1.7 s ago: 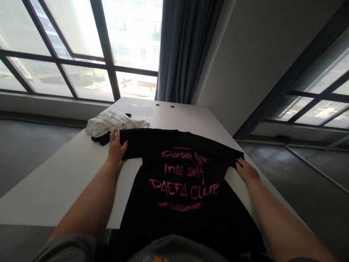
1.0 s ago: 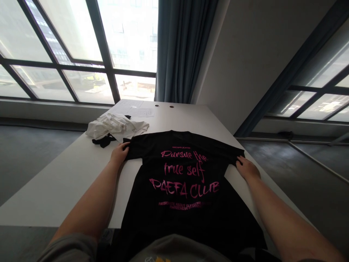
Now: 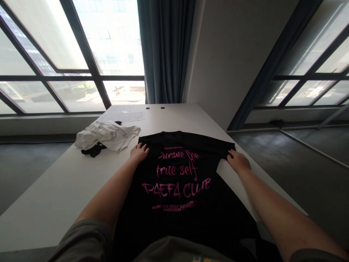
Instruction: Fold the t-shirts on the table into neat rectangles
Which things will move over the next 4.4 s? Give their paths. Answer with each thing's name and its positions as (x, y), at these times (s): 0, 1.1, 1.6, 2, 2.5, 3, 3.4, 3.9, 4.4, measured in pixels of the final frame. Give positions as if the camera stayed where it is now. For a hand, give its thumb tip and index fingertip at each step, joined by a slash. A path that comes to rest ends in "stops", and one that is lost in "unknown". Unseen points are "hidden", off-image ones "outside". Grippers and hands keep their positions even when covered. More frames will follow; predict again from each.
black t-shirt with pink lettering: (177, 179) (178, 180) (176, 180) (175, 178) (174, 175) (174, 175) (174, 172) stops
left hand: (150, 148)/(147, 143) (145, 136)/(145, 137) (146, 138)/(143, 137) (146, 134)/(144, 134) (147, 131)/(144, 130) (165, 131)/(160, 128) (156, 136)/(149, 132) stops
right hand: (229, 155)/(228, 151) (228, 151)/(227, 151) (183, 141)/(185, 137) (184, 136)/(186, 132) (183, 131)/(185, 128) unknown

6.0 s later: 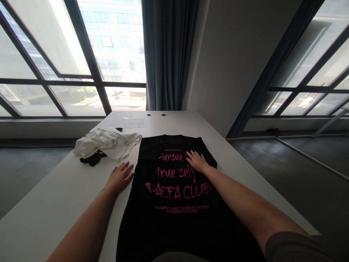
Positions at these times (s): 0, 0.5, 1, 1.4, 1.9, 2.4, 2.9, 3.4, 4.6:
black t-shirt with pink lettering: (176, 182) (177, 181) (178, 179) (178, 175) (178, 174) (178, 172) (178, 176) stops
left hand: (131, 173)/(133, 166) (139, 174)/(137, 167) (138, 164)/(138, 164) (140, 159)/(141, 158) (139, 160)/(139, 160) (148, 181)/(146, 170) (130, 208)/(129, 207) (130, 226)/(126, 215) (153, 193)/(151, 179)
right hand: (187, 158)/(187, 152) (195, 145)/(199, 141) (195, 141)/(198, 138) (195, 138)/(198, 136) (196, 135)/(199, 133) (206, 191)/(204, 178) (235, 201)/(236, 193) (247, 203)/(247, 204) (187, 227)/(180, 201)

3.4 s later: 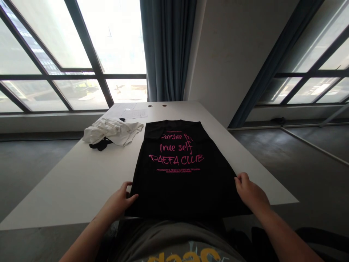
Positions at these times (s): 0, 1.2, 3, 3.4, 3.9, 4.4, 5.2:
black t-shirt with pink lettering: (177, 158) (176, 158) (176, 159) (174, 157) (175, 155) (175, 153) (186, 159)
left hand: (135, 194)/(132, 187) (154, 172)/(153, 161) unknown
right hand: (236, 178)/(237, 179) (182, 196)/(178, 177) (178, 152)/(176, 153) (142, 138)/(143, 137) (143, 132)/(145, 129) (149, 127)/(149, 128) (172, 134)/(174, 130)

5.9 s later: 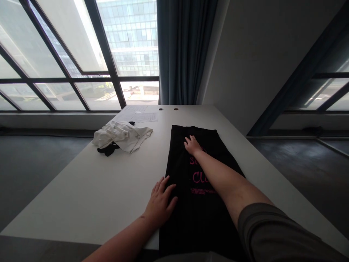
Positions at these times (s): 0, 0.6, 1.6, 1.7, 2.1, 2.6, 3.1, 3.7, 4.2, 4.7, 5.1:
black t-shirt with pink lettering: (197, 176) (200, 174) (189, 165) stops
left hand: (173, 197)/(174, 185) (175, 147)/(174, 141) (162, 138)/(163, 134) (162, 137)/(162, 133) (163, 145)/(162, 140) (178, 204)/(181, 184) (172, 222)/(186, 222) (177, 184)/(182, 172) (179, 195)/(186, 184) (184, 218)/(192, 202) (189, 234)/(196, 213)
right hand: (185, 142)/(186, 137) (228, 155)/(225, 148) (209, 145)/(209, 139) (208, 145)/(209, 138) (211, 147)/(210, 142) (221, 171)/(217, 163) (219, 170)/(215, 162) (198, 148)/(195, 144) (192, 147)/(193, 140) (217, 163)/(214, 156) (232, 179)/(229, 171)

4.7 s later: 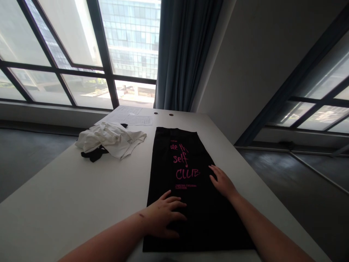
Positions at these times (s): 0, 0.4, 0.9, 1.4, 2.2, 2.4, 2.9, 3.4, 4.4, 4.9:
black t-shirt with pink lettering: (183, 173) (184, 175) (187, 177) (188, 180) (186, 179) (184, 179) (179, 179) (172, 178) (173, 181) (174, 177)
left hand: (178, 240)/(187, 221) (183, 261)/(191, 234) (175, 251)/(175, 246) (222, 243)/(223, 237) (229, 238)/(237, 241) (219, 237)/(230, 243) (202, 235)/(211, 238) (174, 253)/(182, 232) (178, 253)/(177, 239) (170, 213)/(171, 209)
right hand: (211, 175)/(208, 167) (226, 193)/(222, 184) (227, 197)/(223, 187) (240, 187)/(235, 185) (226, 173)/(219, 170) (212, 153)/(206, 152) (191, 136)/(192, 137) (167, 147)/(169, 142) (199, 201)/(191, 200) (194, 223)/(184, 206)

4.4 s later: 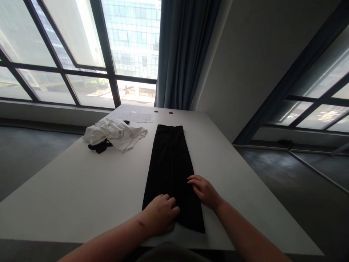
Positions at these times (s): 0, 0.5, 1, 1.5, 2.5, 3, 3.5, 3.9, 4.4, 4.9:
black t-shirt with pink lettering: (171, 169) (172, 165) (171, 166) (172, 167) (173, 176) (173, 168) stops
left hand: (174, 225)/(174, 215) (168, 194)/(169, 192) (169, 184)/(168, 191) (148, 224)/(167, 195) (143, 211)/(153, 207) (151, 178)/(150, 176) (149, 178)/(150, 174) (167, 192)/(169, 179) (157, 180)/(159, 170) (157, 158)/(158, 151)
right hand: (194, 185)/(187, 185) (189, 203)/(180, 188) (186, 194)/(177, 183) (196, 195)/(190, 194) (203, 221)/(198, 219) (194, 185)/(192, 176) (195, 179)/(193, 173) (177, 194)/(173, 182) (178, 190)/(175, 178) (184, 165)/(182, 159)

